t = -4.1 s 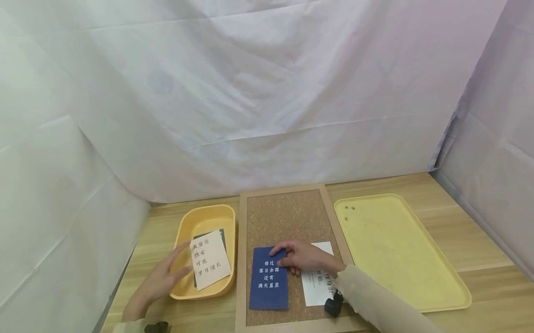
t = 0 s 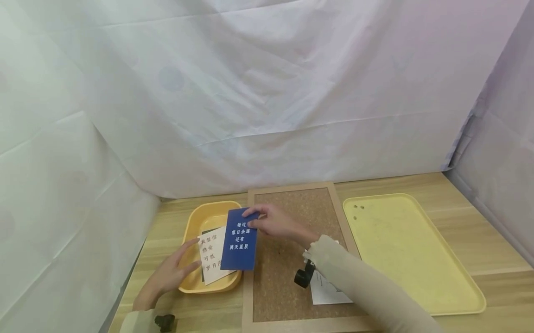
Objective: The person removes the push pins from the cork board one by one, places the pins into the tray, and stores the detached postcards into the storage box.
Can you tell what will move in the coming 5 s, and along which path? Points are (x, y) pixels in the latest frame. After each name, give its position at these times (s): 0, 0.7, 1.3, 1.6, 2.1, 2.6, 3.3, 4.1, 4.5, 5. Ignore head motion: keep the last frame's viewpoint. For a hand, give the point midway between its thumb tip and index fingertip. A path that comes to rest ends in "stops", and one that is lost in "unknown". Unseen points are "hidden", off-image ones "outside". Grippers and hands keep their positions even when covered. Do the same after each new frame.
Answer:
dark blue postcard with white text: (239, 239) (232, 244) (226, 248) (222, 250) (221, 249) (220, 249) stops
right hand: (245, 223) (236, 228) (229, 232) (225, 233) (224, 233) (222, 234) stops

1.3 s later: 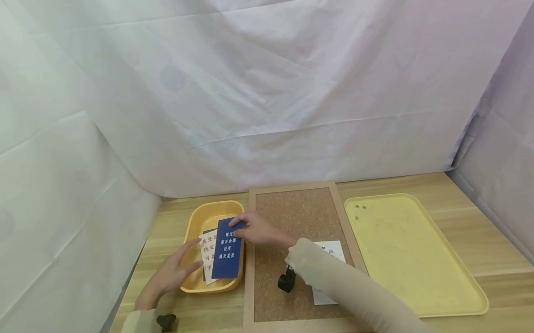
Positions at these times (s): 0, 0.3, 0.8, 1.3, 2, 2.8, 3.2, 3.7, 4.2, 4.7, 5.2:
dark blue postcard with white text: (227, 248) (224, 250) (222, 249) (221, 250) stops
right hand: (231, 232) (227, 234) (225, 234) (224, 234) (221, 238) (220, 237) (220, 236) (220, 236) (221, 235) stops

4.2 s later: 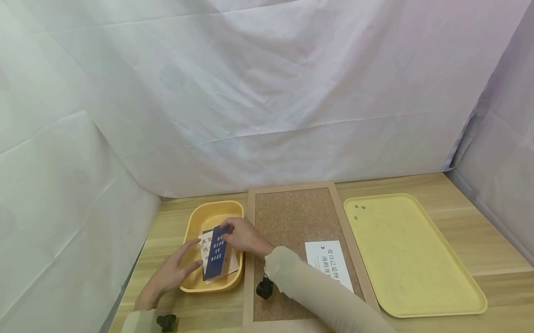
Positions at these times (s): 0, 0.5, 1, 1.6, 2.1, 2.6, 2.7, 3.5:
right hand: (221, 235) (222, 233) (223, 231) (223, 233) (222, 235) (232, 231) (237, 230) (264, 232)

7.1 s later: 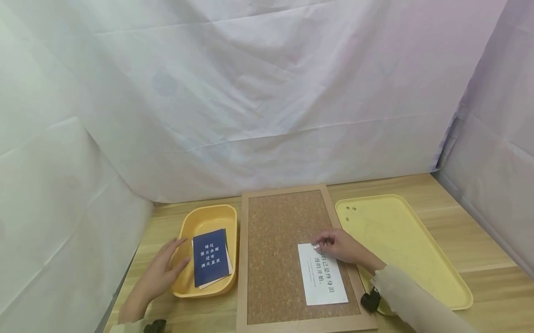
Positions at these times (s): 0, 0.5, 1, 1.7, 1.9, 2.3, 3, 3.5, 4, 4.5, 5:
left hand: (186, 250) (190, 248) (204, 245) (231, 245) (239, 246) (260, 253) (293, 272) (315, 281) (325, 291) unknown

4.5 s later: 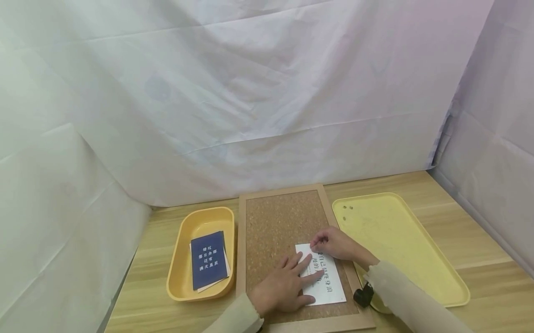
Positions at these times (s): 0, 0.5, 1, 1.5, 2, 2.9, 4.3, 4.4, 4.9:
small metal push pin: (313, 248) (313, 248) (313, 248) (315, 247) (314, 245) (316, 240) (352, 215) stops
right hand: (315, 249) (315, 250) (315, 250) (317, 251) (316, 247) (318, 242) (354, 217) stops

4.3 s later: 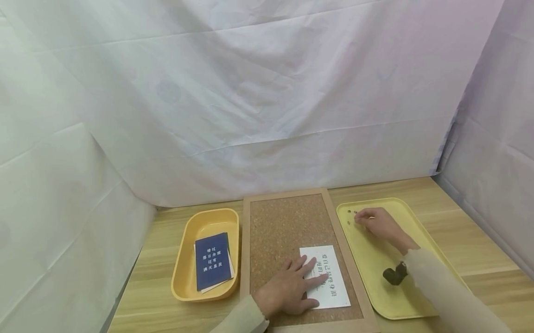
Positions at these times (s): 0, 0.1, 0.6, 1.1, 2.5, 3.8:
right hand: (359, 221) (359, 221) (358, 223) (358, 222) (340, 233) (329, 248)

